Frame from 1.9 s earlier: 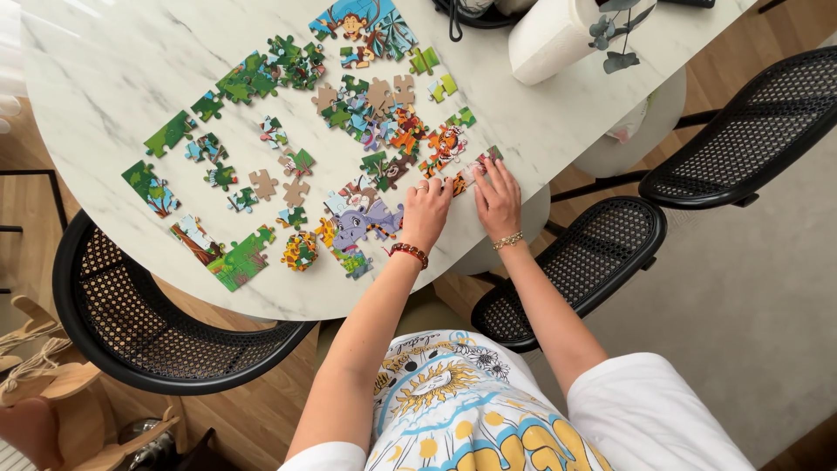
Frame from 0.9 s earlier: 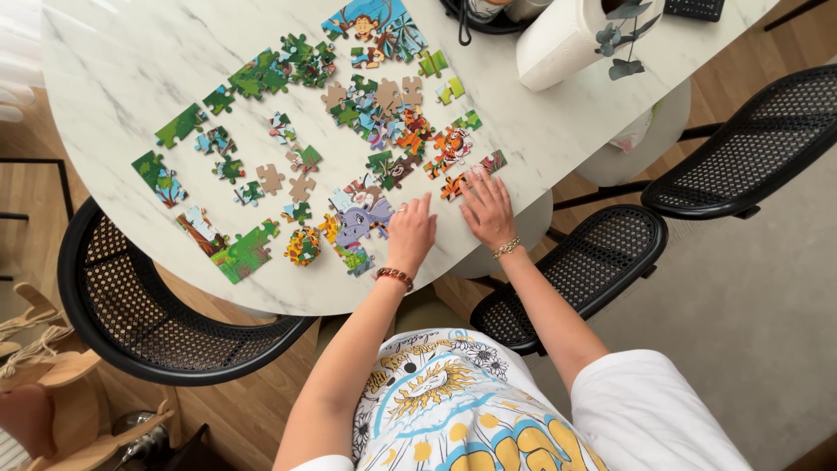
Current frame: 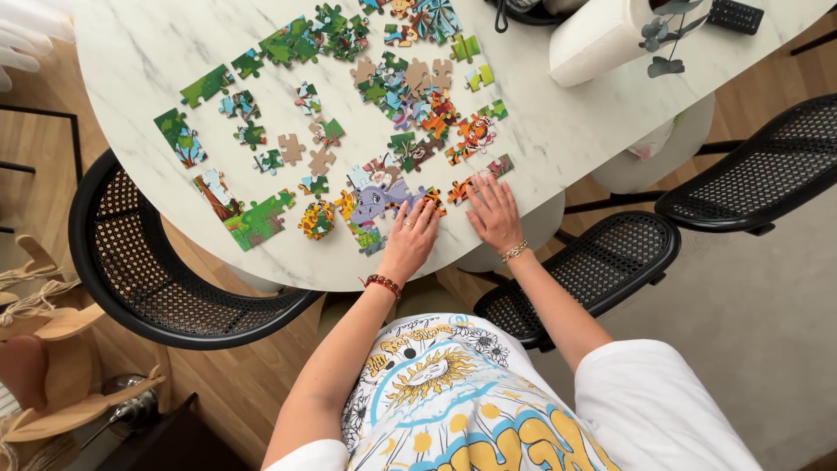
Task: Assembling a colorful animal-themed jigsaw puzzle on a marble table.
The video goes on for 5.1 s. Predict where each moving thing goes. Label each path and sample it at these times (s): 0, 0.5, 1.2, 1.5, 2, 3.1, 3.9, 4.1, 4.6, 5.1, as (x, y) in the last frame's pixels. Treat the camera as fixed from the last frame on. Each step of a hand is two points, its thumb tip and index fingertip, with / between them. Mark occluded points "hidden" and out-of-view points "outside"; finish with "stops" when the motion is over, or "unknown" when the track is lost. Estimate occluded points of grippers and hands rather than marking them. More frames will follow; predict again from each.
left hand: (436, 232)/(438, 209) (436, 230)/(438, 208) (445, 230)/(446, 200) (466, 239)/(462, 201) (458, 188)/(453, 161) (444, 183)/(433, 163) (444, 175)/(435, 153) (446, 175)/(437, 153) (439, 172)/(440, 154) (431, 178)/(431, 162)
right hand: (463, 210)/(463, 184) (457, 216)/(456, 192) (468, 208)/(474, 180) (459, 223)/(460, 194) (469, 163)/(468, 137) (476, 161)/(485, 145) (469, 158)/(494, 147) (470, 158)/(488, 145) (462, 166)/(460, 148) (459, 174)/(458, 168)

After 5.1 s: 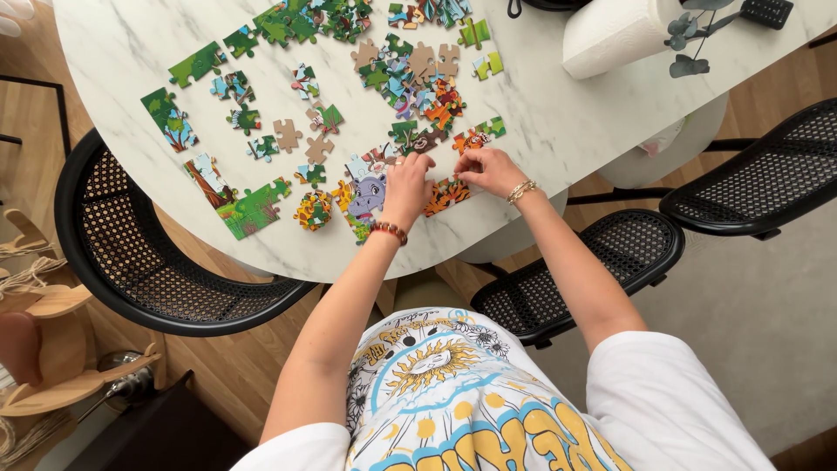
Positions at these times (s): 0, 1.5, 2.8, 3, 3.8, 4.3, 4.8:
tiger face puzzle piece: (468, 143) (473, 146) (468, 162) stops
left hand: (430, 182)/(431, 166) (466, 209)/(463, 181) (469, 221)/(469, 187) (471, 222)/(469, 188) (481, 226)/(481, 187) stops
right hand: (459, 180)/(459, 173) (471, 164)/(494, 153) (486, 172)/(491, 168) (486, 172)/(492, 168) (494, 182)/(518, 170) (502, 181)/(510, 175) (497, 183)/(513, 176)

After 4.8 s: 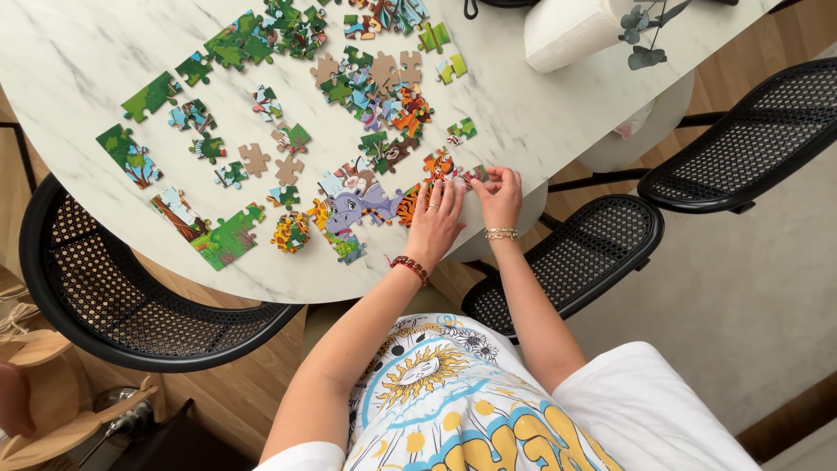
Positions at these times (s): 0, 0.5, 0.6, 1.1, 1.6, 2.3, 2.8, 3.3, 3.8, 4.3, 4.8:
green puzzle piece with tiger ear: (462, 131) (461, 131) (460, 129) (477, 164) (474, 163) (466, 150) stops
small orange puzzle piece: hidden hidden hidden hidden hidden hidden hidden hidden (418, 113) (408, 116) (431, 101)
left hand: (464, 225)/(461, 186) (469, 226)/(462, 186) (468, 226)/(461, 186) (467, 228)/(463, 188) (468, 228)/(465, 187) (468, 223)/(465, 187) (467, 223)/(466, 188) (468, 221)/(465, 187) (453, 226)/(443, 197) (414, 199)/(398, 172) (405, 191)/(392, 168)
right hand: (471, 181)/(487, 172) (448, 141)/(476, 125) (451, 138)/(474, 125) (482, 162)/(486, 152) (480, 162)/(483, 152) (476, 147)/(478, 144) (459, 152)/(475, 141) (446, 156)/(472, 141) (459, 94)/(461, 79) (399, 144)/(412, 124) (433, 106)/(439, 96)

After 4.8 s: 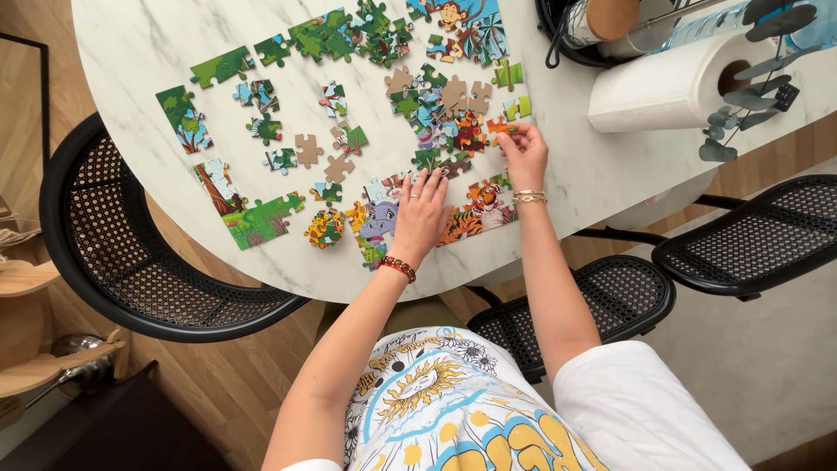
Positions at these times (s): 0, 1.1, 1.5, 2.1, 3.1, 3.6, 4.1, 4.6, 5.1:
small orange puzzle piece: (500, 128) (469, 118) (469, 118) hidden hidden hidden hidden hidden hidden
green and brown edge puzzle piece: (354, 137) (354, 137) (354, 137) (354, 137) (421, 158) (528, 198) (532, 194) (517, 200) (497, 207)
left hand: (452, 205)/(446, 180) (428, 190)/(419, 174) (428, 175)/(420, 164) (378, 177)/(370, 173) (398, 204)/(392, 191) (504, 250)/(508, 215) (502, 245)/(509, 210) (500, 242)/(504, 204) (468, 219)/(469, 196)
right hand: (501, 134)/(509, 126) (462, 133)/(473, 120) (452, 169)/(445, 162) (397, 132)/(389, 105) (437, 166)/(439, 152) (530, 194)/(528, 186) (522, 192)/(524, 183) (515, 210)/(507, 198) (480, 205)/(471, 187)

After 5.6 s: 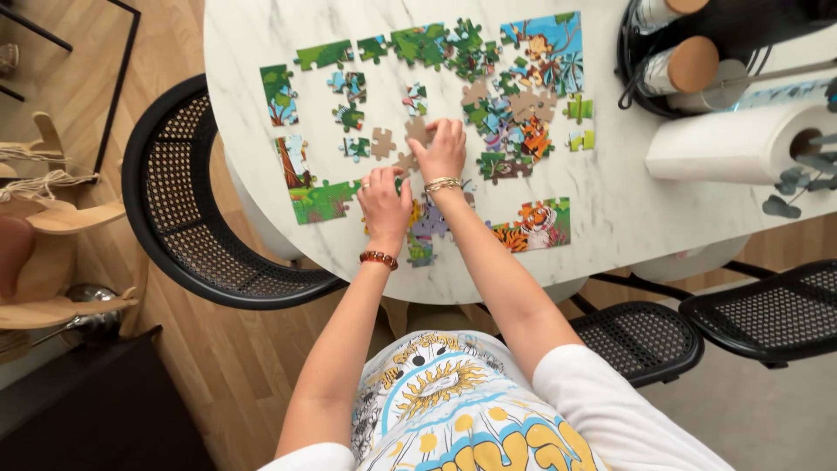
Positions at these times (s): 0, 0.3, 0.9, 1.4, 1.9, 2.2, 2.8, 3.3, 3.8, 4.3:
lavender and white puzzle piece: (417, 131) (433, 158) (465, 211) (454, 239) (476, 236) (485, 229) (488, 223) (470, 232) (451, 241) (451, 241)
dark green leafy puzzle piece: (407, 162) (407, 162) (407, 162) (407, 162) (407, 162) (407, 162) (407, 162) (407, 162) (417, 164) (446, 153)
left hand: (408, 182)/(402, 173) (417, 158)/(423, 166) (452, 209)/(456, 209) (436, 257)/(443, 225) (460, 253)/(466, 225) (469, 248)/(475, 224) (474, 253)/(482, 237) (448, 219)/(448, 198) (396, 156)/(393, 120) (391, 140)/(388, 127)
right hand: (410, 143)/(431, 129) (440, 157)/(439, 161) (481, 210)/(481, 205) (464, 251)/(468, 240) (482, 247)/(490, 237) (480, 241)/(498, 232) (478, 252)/(484, 235) (459, 202)/(466, 182) (431, 176)/(427, 152) (461, 143)/(451, 137)

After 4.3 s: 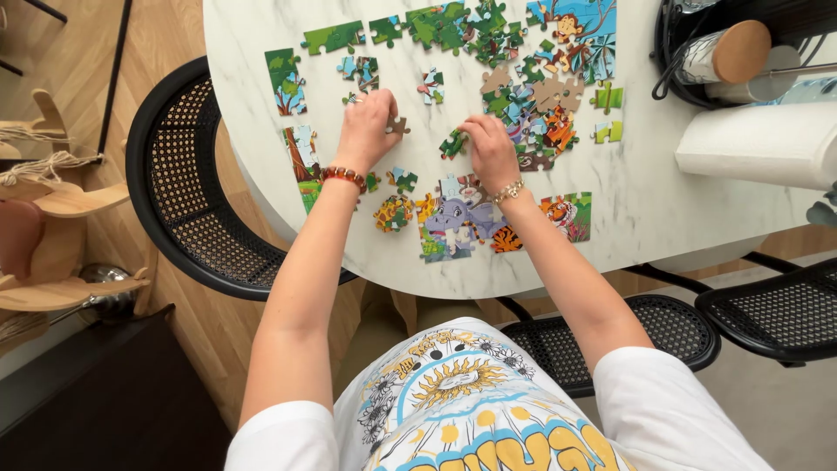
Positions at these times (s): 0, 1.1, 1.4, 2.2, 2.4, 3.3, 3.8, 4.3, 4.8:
dark green leafy puzzle piece: (454, 143) (448, 132) (451, 126) (479, 113) stops
purple and green puzzle piece: (396, 126) (420, 120) (419, 121) (434, 132) (459, 147) (555, 203) (543, 201) (543, 204) (539, 213)
left hand: (394, 127)/(391, 114) (418, 143)/(410, 123) (418, 142)/(407, 127) (438, 142)/(424, 132) (452, 154)/(447, 154) (506, 232)/(515, 211) (506, 242)/(517, 217) (520, 237)/(531, 208) (517, 239)/(527, 210)
right hand: (470, 131)/(460, 125) (446, 143)/(461, 123) (464, 127)/(466, 118) (439, 127)/(445, 115) (479, 132)/(473, 122) (561, 194)/(562, 188) (549, 192)/(550, 185) (537, 202)/(552, 191) (546, 229)/(540, 206)

